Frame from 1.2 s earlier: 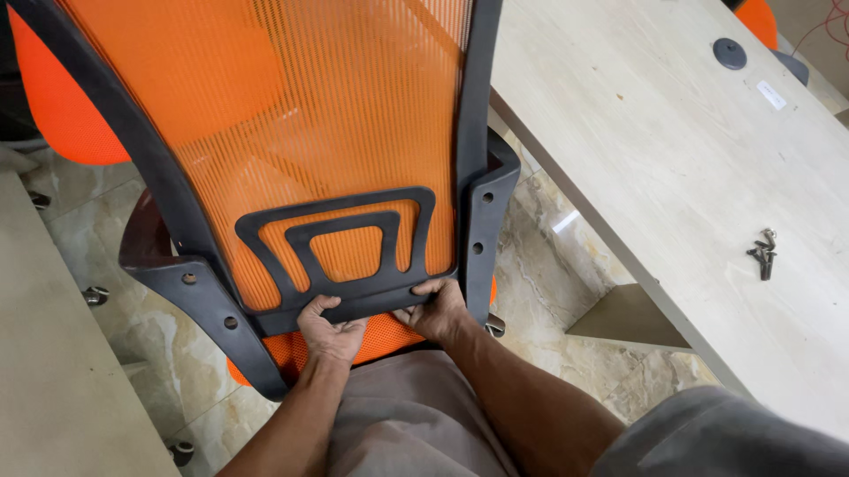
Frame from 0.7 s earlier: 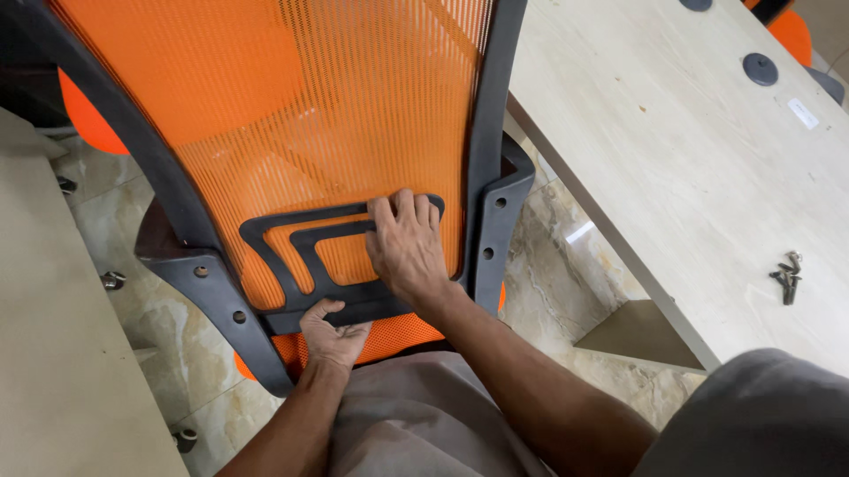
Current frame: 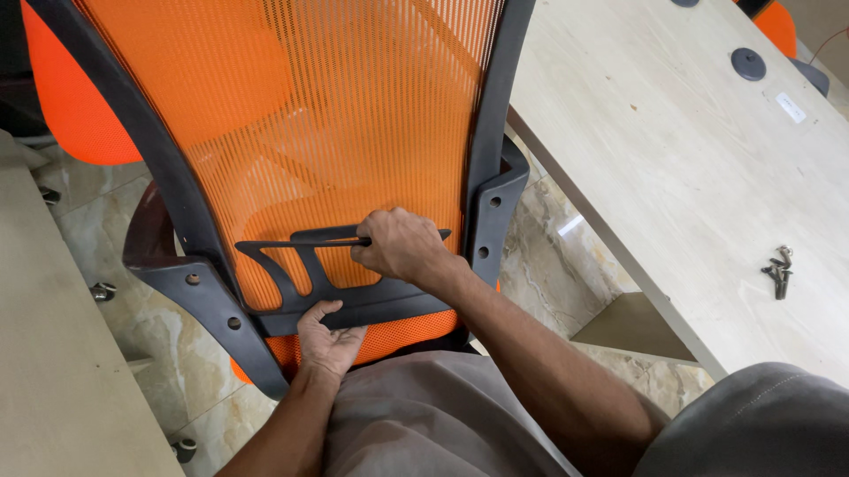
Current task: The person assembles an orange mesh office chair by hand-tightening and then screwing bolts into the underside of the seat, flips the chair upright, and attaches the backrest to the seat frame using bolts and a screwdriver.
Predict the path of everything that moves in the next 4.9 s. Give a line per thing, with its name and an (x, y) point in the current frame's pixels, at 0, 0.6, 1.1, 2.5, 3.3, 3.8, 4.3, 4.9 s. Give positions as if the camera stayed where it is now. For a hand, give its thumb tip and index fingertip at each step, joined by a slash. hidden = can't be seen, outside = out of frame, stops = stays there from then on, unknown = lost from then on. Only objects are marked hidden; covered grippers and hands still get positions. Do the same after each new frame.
orange mesh chair backrest: (322, 139) (319, 128) (330, 157) (329, 131) (328, 129) (327, 124) (321, 136) (307, 134)
left hand: (339, 303)/(345, 288) (372, 260)/(347, 212) (359, 260)/(354, 264) (402, 245)/(363, 253) (405, 235)/(373, 245) stops
right hand: (361, 249)/(383, 258) (363, 243)/(379, 248) (367, 241)/(390, 244) (391, 282)/(414, 270) (398, 265)/(404, 262) (405, 268)/(408, 261) (446, 256)/(441, 244) (505, 236)/(494, 227)

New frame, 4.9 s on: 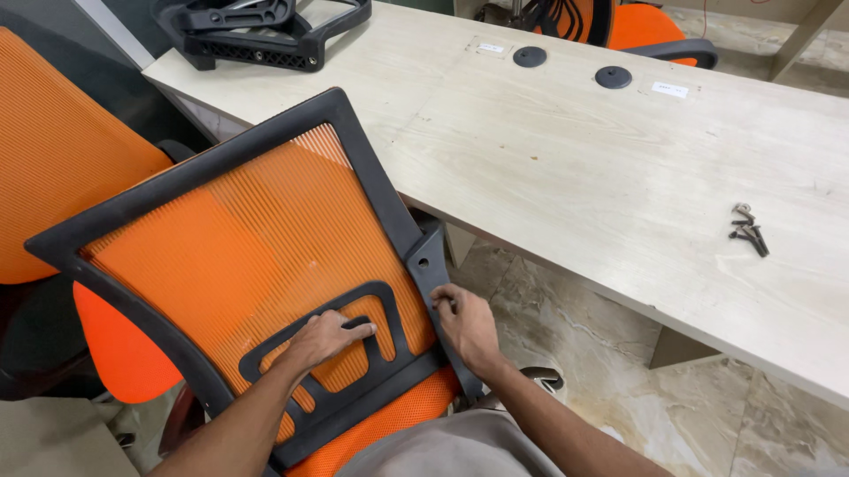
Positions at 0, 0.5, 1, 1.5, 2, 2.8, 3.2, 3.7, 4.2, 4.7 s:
orange mesh chair backrest: (259, 281) (254, 275) (269, 247) (264, 251) (263, 249) (261, 255) (259, 272) (263, 279) stops
dark metal bolt: hidden hidden hidden hidden hidden (648, 243) (447, 297) (436, 300) (431, 303) hidden
left hand: (374, 330)/(343, 351) (367, 327)/(345, 337) (378, 308)/(348, 323) (376, 304)/(347, 321) (373, 302)/(344, 327) (374, 309)/(346, 333) (370, 319)/(344, 340) (371, 324)/(348, 347) (371, 329)/(343, 349) (368, 331)/(341, 351)
right hand: (443, 300)/(435, 296) (425, 266)/(418, 264) (636, 213)/(646, 199) (706, 241)/(734, 209) (723, 255)/(741, 238) (632, 237)/(635, 231) (448, 301)/(448, 299) (439, 301)/(439, 300) (433, 304)/(436, 304) (434, 307)/(431, 305)

